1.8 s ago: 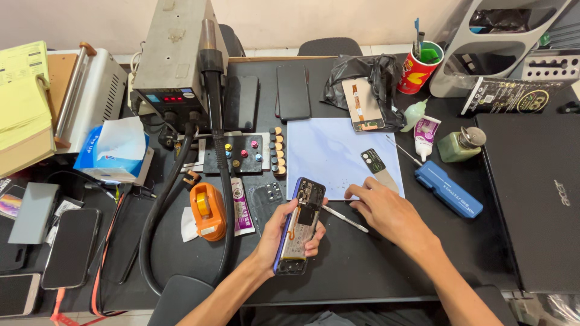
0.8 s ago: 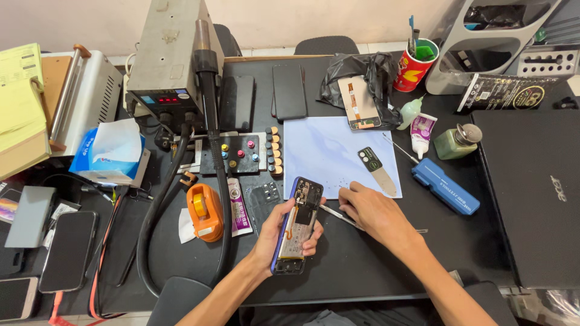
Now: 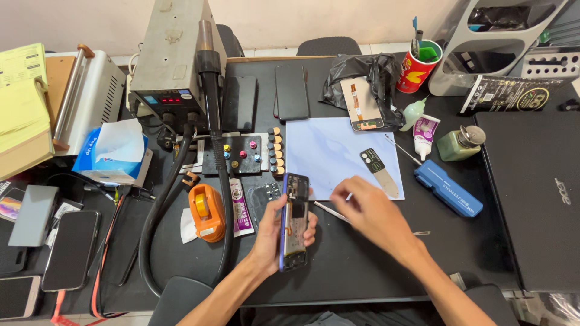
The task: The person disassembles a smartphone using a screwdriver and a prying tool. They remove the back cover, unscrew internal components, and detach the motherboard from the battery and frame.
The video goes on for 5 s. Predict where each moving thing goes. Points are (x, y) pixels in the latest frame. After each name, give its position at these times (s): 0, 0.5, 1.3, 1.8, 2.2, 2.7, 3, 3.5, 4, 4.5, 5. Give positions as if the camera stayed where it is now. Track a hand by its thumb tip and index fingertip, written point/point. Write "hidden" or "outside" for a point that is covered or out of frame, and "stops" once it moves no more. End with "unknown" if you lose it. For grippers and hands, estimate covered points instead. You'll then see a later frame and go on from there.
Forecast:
opened smartphone with purple frame: (295, 223) (291, 209) (286, 206) (288, 207) (295, 209) (310, 220) (312, 223) (309, 224) (311, 219) (331, 216) (352, 210)
left hand: (282, 195)/(314, 194) (282, 191)/(280, 183) (280, 193)/(268, 179) (281, 193)/(274, 181) (297, 203)/(278, 177) (313, 219)/(296, 184) (316, 222)/(302, 185) (324, 231)/(303, 187) (326, 225)/(306, 181) (339, 221)/(324, 177) (360, 215)/(346, 173)
right hand: (333, 202)/(337, 196) (310, 253)/(298, 219) (310, 254)/(302, 217) (314, 252)/(308, 219) (315, 246)/(312, 223) (322, 228)/(326, 188) (325, 233)/(323, 180) (323, 225)/(322, 184) (325, 217)/(327, 181) (353, 213)/(352, 180) (380, 204)/(379, 176)

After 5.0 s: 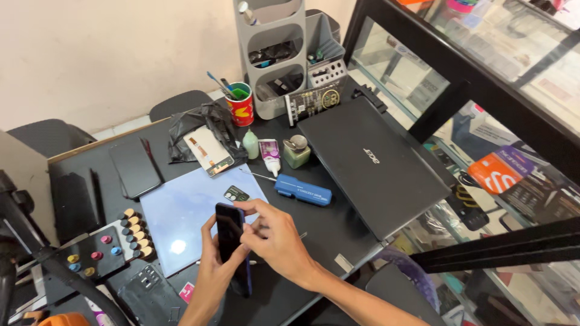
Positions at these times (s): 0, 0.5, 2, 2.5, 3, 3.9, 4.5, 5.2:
opened smartphone with purple frame: (233, 246) (222, 240) (227, 272) (234, 271) (218, 258) (186, 269) (154, 276) (169, 275)
black motherboard cover plate: hidden hidden (240, 237) (240, 235) (211, 223) (169, 242) (136, 245) (150, 244)
left hand: (247, 245)/(222, 214) (244, 249)/(203, 213) (208, 254)/(247, 257) (216, 251)/(258, 251) (188, 237)/(231, 233) (153, 268)/(197, 245) (107, 267)/(161, 247) (120, 273)/(180, 250)
right hand: (246, 231)/(237, 206) (241, 222)/(233, 214) (239, 257)/(249, 223) (251, 229)/(255, 224) (237, 236)/(237, 215) (209, 271)/(218, 267) (193, 301)/(194, 279) (197, 295)/(205, 282)

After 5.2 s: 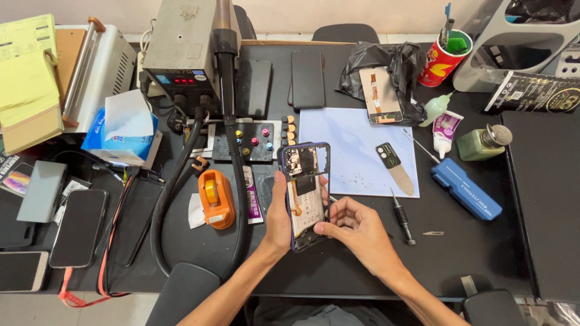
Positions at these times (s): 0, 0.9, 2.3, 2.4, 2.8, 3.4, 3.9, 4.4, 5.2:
opened smartphone with purple frame: (305, 197) (307, 195) (291, 184) (292, 185) (294, 184) (296, 185) (294, 185) (300, 188) (302, 186)
black precision screwdriver: (401, 217) (401, 217) (332, 229) (333, 229) (335, 230) (336, 233) (335, 231) (333, 235) (334, 239)
black motherboard cover plate: (302, 161) (303, 160) (284, 151) (286, 152) (287, 152) (289, 154) (287, 153) (297, 159) (299, 158)
left hand: (275, 173)/(324, 180) (275, 169)/(325, 180) (263, 163)/(307, 169) (263, 163)/(307, 168) (265, 164)/(309, 168) (270, 168)/(310, 170) (266, 168)/(309, 169) (278, 174)/(314, 177) (280, 173)/(315, 174)
right hand: (319, 228)/(328, 220) (323, 220)/(331, 216) (326, 239)/(336, 225) (326, 239)/(336, 225) (328, 235)/(341, 229) (329, 231)/(350, 233) (330, 228)/(349, 232) (329, 233)/(345, 232) (318, 240)/(338, 225)

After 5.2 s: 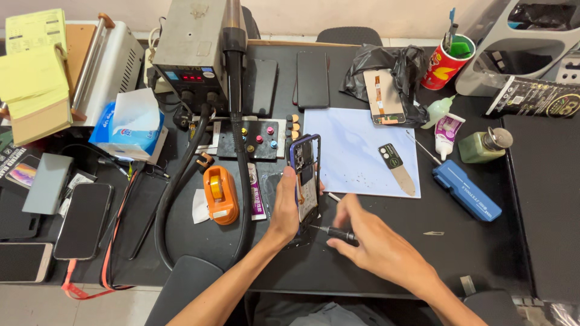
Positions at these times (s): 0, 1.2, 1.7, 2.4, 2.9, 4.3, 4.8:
opened smartphone with purple frame: (306, 183) (296, 181) (298, 184) (297, 186) stops
black precision screwdriver: (337, 234) (342, 210) (322, 223) stops
black motherboard cover plate: (304, 155) (290, 149) (293, 151) (289, 153) stops
left hand: (285, 169)/(318, 171) (270, 162)/(309, 166) (272, 165)/(311, 168) (272, 166)/(310, 171) stops
right hand: (321, 235)/(341, 220) (331, 229)/(336, 217) (312, 234)/(316, 223) stops

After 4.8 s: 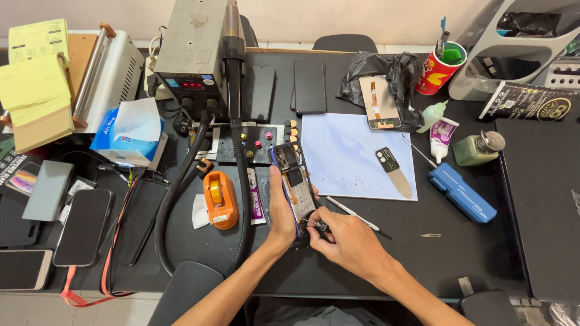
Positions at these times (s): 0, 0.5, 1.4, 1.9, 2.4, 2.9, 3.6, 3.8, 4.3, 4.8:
opened smartphone with purple frame: (295, 192) (296, 191) (296, 190) (298, 190) (302, 193) (290, 186) (313, 200) (314, 202) (314, 202) (323, 193)
black precision screwdriver: (320, 225) (320, 228) (325, 220) (325, 227) (324, 231) (339, 211) (419, 167) (437, 171) (445, 190) (445, 190)
black motherboard cover plate: (286, 158) (287, 159) (287, 157) (290, 159) (296, 161) (278, 155) (316, 167) (319, 168) (319, 167) (314, 166)
left hand: (269, 170)/(306, 175) (270, 170)/(306, 176) (268, 169)/(308, 174) (271, 171)/(309, 179) (277, 172)/(314, 180) (261, 167)/(301, 173) (288, 171)/(330, 185) (289, 170)/(333, 185) (287, 171)/(331, 181) (293, 175)/(321, 173)
right hand: (310, 237)/(314, 226) (310, 236)/(316, 228) (315, 233)/(317, 226) (313, 239)/(315, 229) (316, 243)/(318, 232) (331, 222)/(338, 212) (399, 173)/(404, 166) (422, 181)/(427, 172) (370, 199)/(376, 190) (349, 199)/(348, 193)

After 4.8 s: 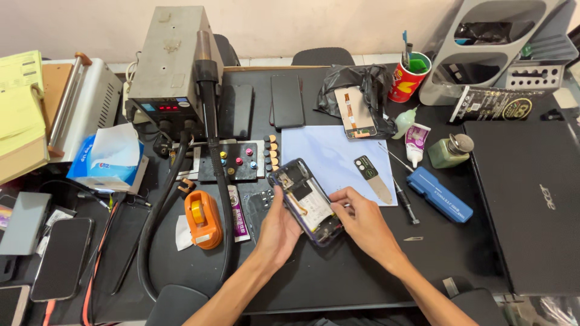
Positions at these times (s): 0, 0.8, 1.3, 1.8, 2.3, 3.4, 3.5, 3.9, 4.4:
opened smartphone with purple frame: (306, 203) (312, 209) (309, 206) (328, 226) (329, 230) (325, 226) (326, 227) (334, 238) (337, 244)
black motherboard cover plate: (292, 177) (307, 181) (304, 178) (325, 193) (327, 198) (370, 204) (377, 206) stops
left hand: (276, 187)/(304, 183) (298, 202)/(303, 180) (298, 202)/(299, 176) (307, 217)/(322, 196) (313, 215)/(324, 196) (302, 204)/(331, 205) (304, 205)/(332, 204) (316, 217)/(335, 210) (323, 227)/(337, 208)
right hand: (332, 207)/(331, 202) (307, 250)/(313, 240) (311, 242)/(307, 229) (330, 219)/(334, 201) (334, 221)/(333, 206) (370, 217)/(377, 207) (356, 211)/(361, 204) (328, 219)/(331, 212) (328, 223)/(336, 215)

